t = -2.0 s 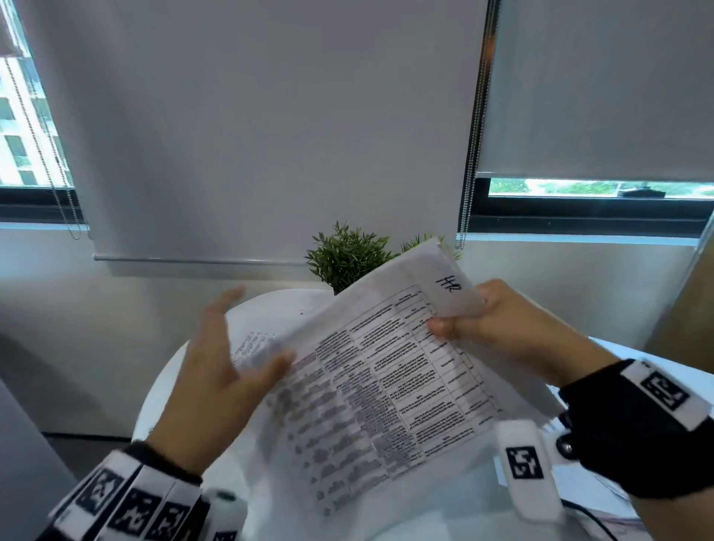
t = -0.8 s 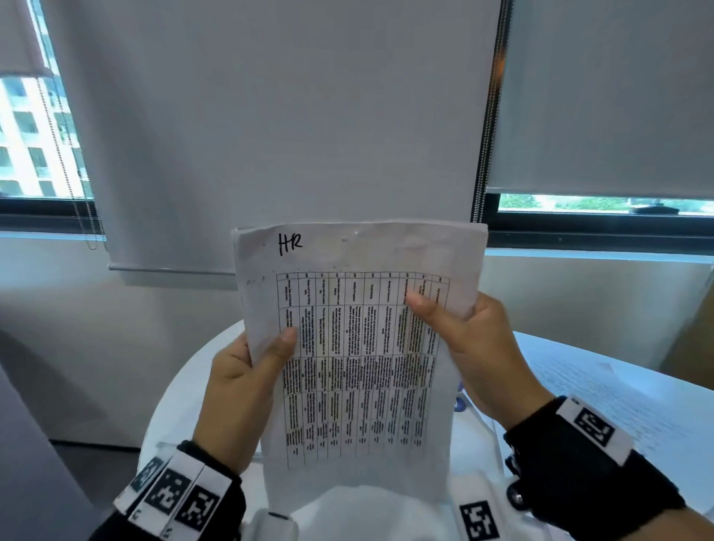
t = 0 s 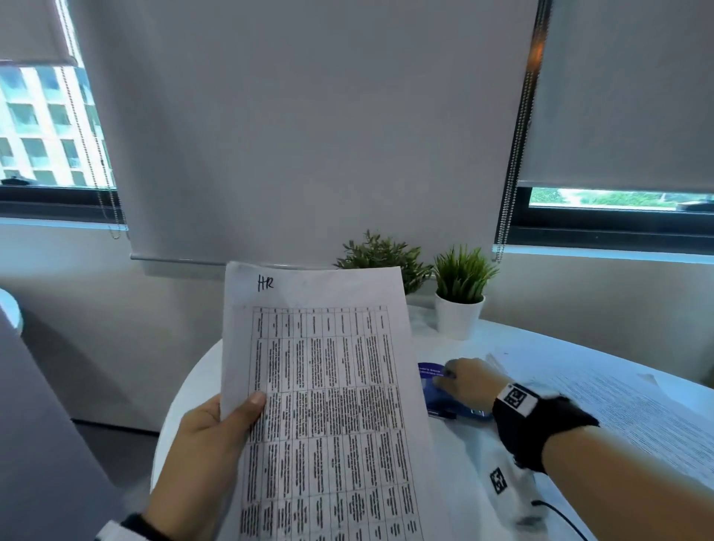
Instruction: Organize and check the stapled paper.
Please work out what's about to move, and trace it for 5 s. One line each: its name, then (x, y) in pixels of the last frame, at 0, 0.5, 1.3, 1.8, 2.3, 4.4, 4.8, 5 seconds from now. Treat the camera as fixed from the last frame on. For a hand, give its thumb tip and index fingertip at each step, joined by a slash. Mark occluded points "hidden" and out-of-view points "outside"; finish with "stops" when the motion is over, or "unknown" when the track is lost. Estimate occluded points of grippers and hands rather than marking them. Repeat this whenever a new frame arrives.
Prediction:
printed paper set marked HR: (326, 411) (357, 451) (386, 459) (392, 436) (399, 411) hidden (288, 365) (288, 365)
blue stapler: (448, 393) (469, 326) (382, 302) (385, 277) (414, 264) hidden (550, 538) (552, 530)
left hand: (265, 392)/(280, 395) (277, 437)/(298, 440) (345, 455)/(352, 464) (364, 462)/(359, 486) (368, 529)/(369, 496) unknown
right hand: (434, 379)/(449, 381) (460, 305)/(465, 322) (386, 290)/(395, 273) (381, 253)/(382, 260) (408, 230)/(401, 259) unknown

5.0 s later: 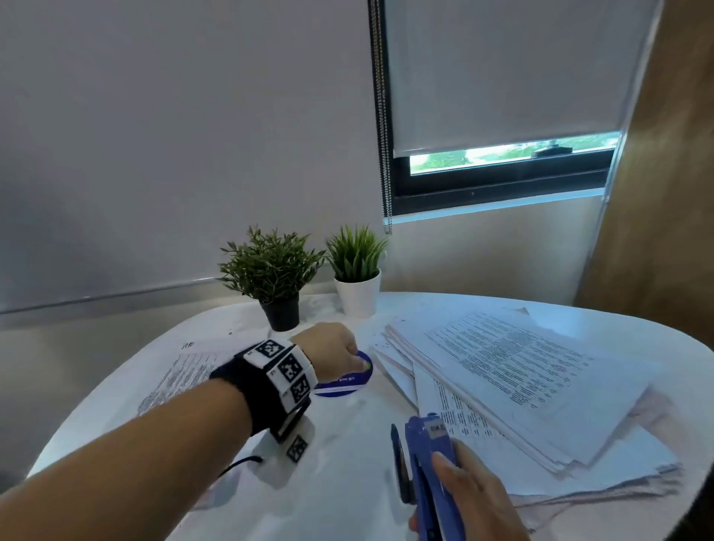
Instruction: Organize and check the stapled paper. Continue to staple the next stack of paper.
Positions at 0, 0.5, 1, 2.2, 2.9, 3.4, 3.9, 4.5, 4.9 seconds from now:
blue stapler: (433, 480) hidden hidden (449, 495) (466, 497) (469, 514) (443, 532) outside outside
printed paper set with tables: (515, 366) (515, 366) hidden (380, 472) (388, 498) (388, 506) (356, 495) (342, 481) (335, 473)

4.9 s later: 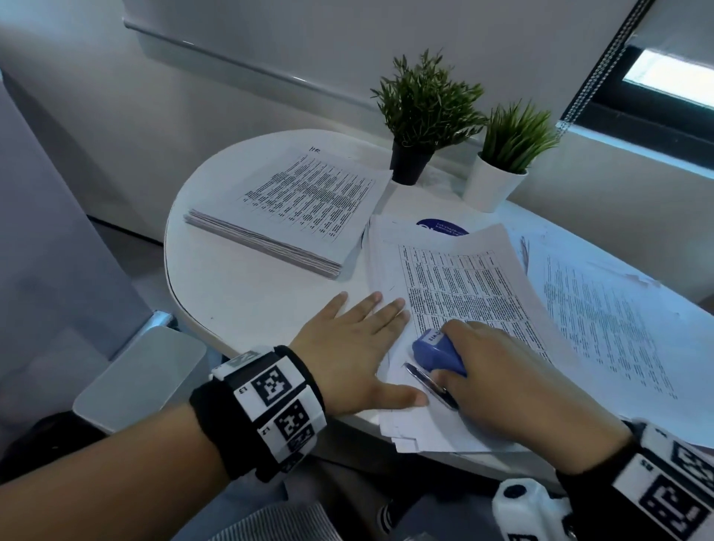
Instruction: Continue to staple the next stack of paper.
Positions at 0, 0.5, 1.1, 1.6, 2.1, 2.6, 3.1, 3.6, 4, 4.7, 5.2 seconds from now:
blue stapler: (443, 359) (431, 355) (416, 346) (436, 381) (406, 351) (464, 391) (462, 382) (461, 381) (460, 377) (419, 333) (420, 331)
printed paper set with tables: (463, 307) (467, 304) (469, 305) (463, 302) (462, 302) (461, 298) (458, 294) (456, 292) (457, 291) (467, 297) (461, 298)
left hand: (422, 397)/(410, 308) (422, 395)/(409, 308) (421, 394)/(409, 308) (420, 396)/(408, 306) (421, 397)/(411, 309) (421, 396)/(407, 307) (421, 395)/(407, 308) (420, 395)/(407, 308) (420, 393)/(407, 307) (400, 357)/(405, 345) (381, 327)/(388, 328)
right hand: (429, 359)/(452, 354) (423, 361)/(439, 348) (417, 364)/(431, 337) (394, 353)/(418, 337) (405, 370)/(412, 335) (403, 346)/(423, 352) (407, 350)/(432, 363) (406, 354)/(432, 366) (403, 348)/(436, 361) (387, 333)/(404, 317) (406, 337)/(411, 320)

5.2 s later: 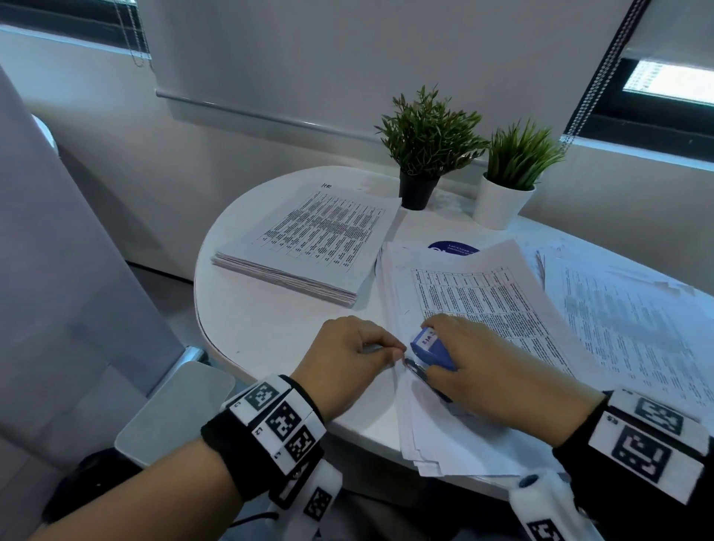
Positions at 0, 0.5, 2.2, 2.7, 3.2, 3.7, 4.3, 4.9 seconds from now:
blue stapler: (435, 355) hidden hidden (484, 360) (521, 363) (503, 384) (446, 336) (439, 334)
printed paper set with tables: (485, 318) (485, 318) (485, 318) (492, 332) (500, 376) (487, 396) (493, 389) (492, 391)

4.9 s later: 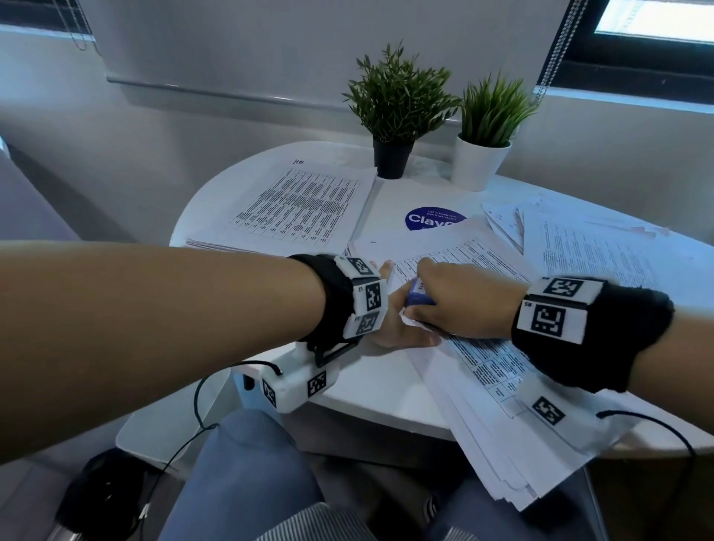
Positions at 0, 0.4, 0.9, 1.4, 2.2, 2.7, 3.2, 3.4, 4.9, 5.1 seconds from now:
blue stapler: (421, 298) (414, 301) (462, 320) (460, 315) (449, 292) (437, 298) hidden hidden hidden hidden
printed paper set with tables: (480, 349) (486, 352) (480, 348) (473, 348) (480, 341) (408, 273) stops
left hand: (436, 339)/(414, 274) (442, 328)/(439, 289) (447, 327)/(441, 278) (443, 330)/(432, 275) (415, 296)/(410, 285) (387, 290)/(386, 288) unknown
right hand: (405, 307)/(426, 287) (406, 311)/(411, 282) (404, 307)/(425, 307) (406, 304)/(431, 313) (404, 276)/(432, 261) (414, 286)/(428, 281) unknown

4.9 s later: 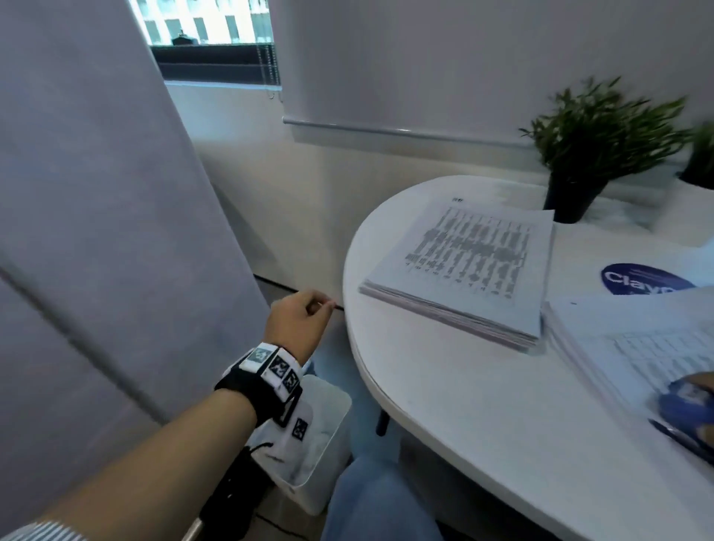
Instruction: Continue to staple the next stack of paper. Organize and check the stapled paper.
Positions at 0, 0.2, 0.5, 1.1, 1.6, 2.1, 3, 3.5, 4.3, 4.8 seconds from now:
printed paper set with tables: (647, 363) (647, 363) (647, 363) outside outside outside outside outside outside outside

